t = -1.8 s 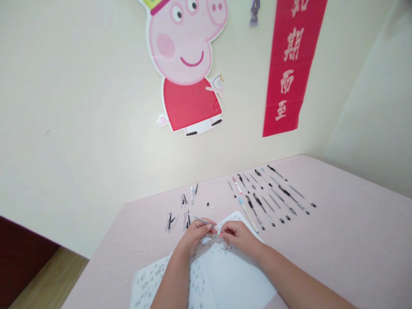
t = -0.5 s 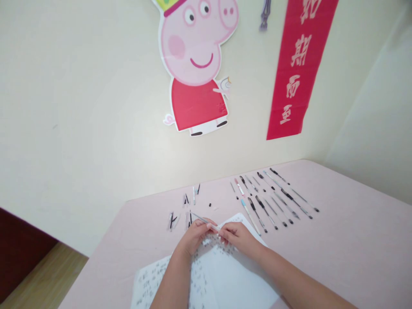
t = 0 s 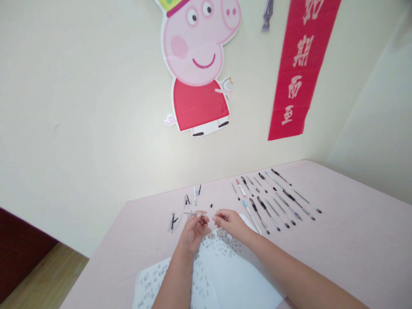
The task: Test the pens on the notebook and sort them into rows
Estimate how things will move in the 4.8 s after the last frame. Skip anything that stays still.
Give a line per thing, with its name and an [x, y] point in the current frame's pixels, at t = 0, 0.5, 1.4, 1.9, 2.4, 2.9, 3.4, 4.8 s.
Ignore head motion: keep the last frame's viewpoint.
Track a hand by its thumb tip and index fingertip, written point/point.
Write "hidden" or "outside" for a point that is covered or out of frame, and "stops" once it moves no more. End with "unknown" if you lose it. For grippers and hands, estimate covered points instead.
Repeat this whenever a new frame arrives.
small black pen end plug: [211, 206] [211, 204] [217, 219] [219, 216] stops
left hand: [202, 214]/[204, 213] [200, 211]/[201, 211] [201, 211]/[202, 211] [205, 211]/[207, 211] [209, 213]/[211, 212] [210, 214]/[212, 213] [211, 215]/[212, 214] [212, 217]/[213, 215]
right hand: [213, 217]/[213, 223] [212, 211]/[209, 211] [218, 222]/[212, 219] [219, 216]/[218, 215] [219, 215]/[218, 214] [219, 216]/[219, 214] [219, 216]/[220, 216] [219, 216]/[220, 220]

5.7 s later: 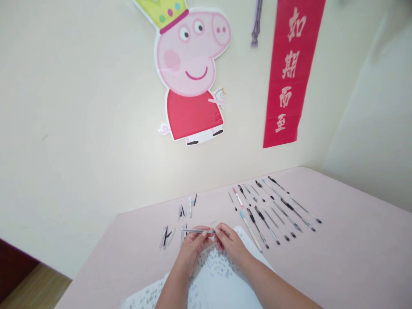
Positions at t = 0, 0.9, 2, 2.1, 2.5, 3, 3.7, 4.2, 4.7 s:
thin clear pen: [197, 231] [196, 231] [197, 232] [197, 231] [197, 232] [198, 232] [198, 230] [197, 229] [211, 250]
small black pen end plug: [214, 232] [213, 231] [213, 233] [214, 231] [213, 232] [214, 233] [214, 231] [210, 239] [212, 266]
left hand: [207, 232]/[209, 230] [206, 232]/[208, 230] [206, 233]/[208, 230] [207, 233]/[208, 230] [206, 233]/[209, 232] [208, 234]/[211, 232] [202, 228]/[206, 227] [199, 225]/[204, 232] [217, 235]/[213, 251]
right hand: [214, 228]/[216, 239] [215, 229]/[216, 236] [215, 228]/[217, 239] [215, 228]/[216, 240] [214, 229]/[217, 240] [215, 228]/[218, 240] [215, 229]/[217, 239] [216, 228]/[213, 229] [215, 241]/[205, 225]

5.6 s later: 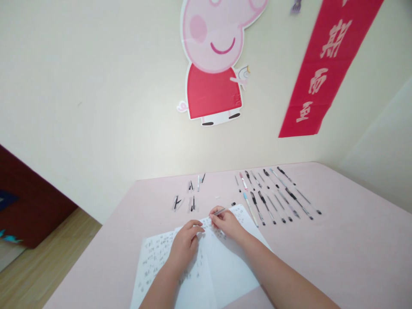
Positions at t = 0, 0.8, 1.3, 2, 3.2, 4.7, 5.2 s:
thin clear pen: [221, 212] [216, 222] stops
small black pen end plug: [233, 204] [225, 214] stops
right hand: [209, 217]/[210, 218] [211, 230]/[208, 232] stops

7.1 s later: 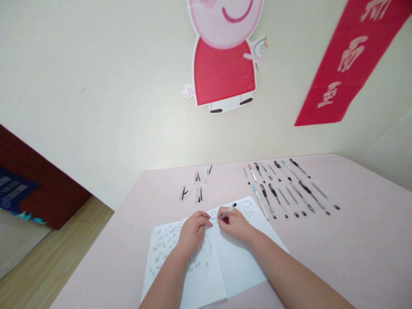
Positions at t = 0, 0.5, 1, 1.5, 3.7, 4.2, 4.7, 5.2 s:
thin clear pen: [227, 212] [228, 211] [227, 213] [227, 212] hidden [241, 192] [240, 194] [238, 194]
small black pen end plug: [234, 205] [236, 204] [235, 206] [234, 205] hidden [261, 192] [260, 192] [256, 193]
left hand: [201, 228]/[213, 228] [200, 228]/[213, 227] [200, 228]/[213, 227] [201, 228]/[213, 227] [225, 190]/[226, 191] [221, 196]/[224, 194] [222, 198]/[227, 195] [224, 198]/[227, 196]

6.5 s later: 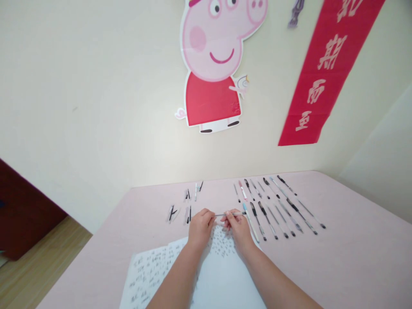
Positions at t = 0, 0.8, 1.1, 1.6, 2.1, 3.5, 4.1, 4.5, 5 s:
thin clear pen: [226, 215] [222, 212] [218, 214] [226, 207] [223, 207] [230, 191] stops
small black pen end plug: [244, 213] hidden hidden hidden hidden hidden [234, 202] stops
tiny translucent pen tip cap: [212, 216] hidden hidden [222, 193] [222, 196] hidden hidden hidden hidden
left hand: [213, 218]/[216, 219] [209, 217]/[212, 216] [207, 217]/[211, 214] [210, 217]/[213, 213] [211, 217]/[214, 218] [210, 219]/[213, 221] [211, 220]/[214, 222] [212, 224]/[217, 226] [215, 230]/[220, 231]
right hand: [226, 211]/[225, 218] [233, 210]/[231, 212] [230, 212]/[224, 213] [226, 213]/[223, 206] [222, 217]/[218, 214] [233, 203]/[232, 198] [222, 218]/[222, 215] [223, 223]/[222, 219] [226, 227]/[226, 221]

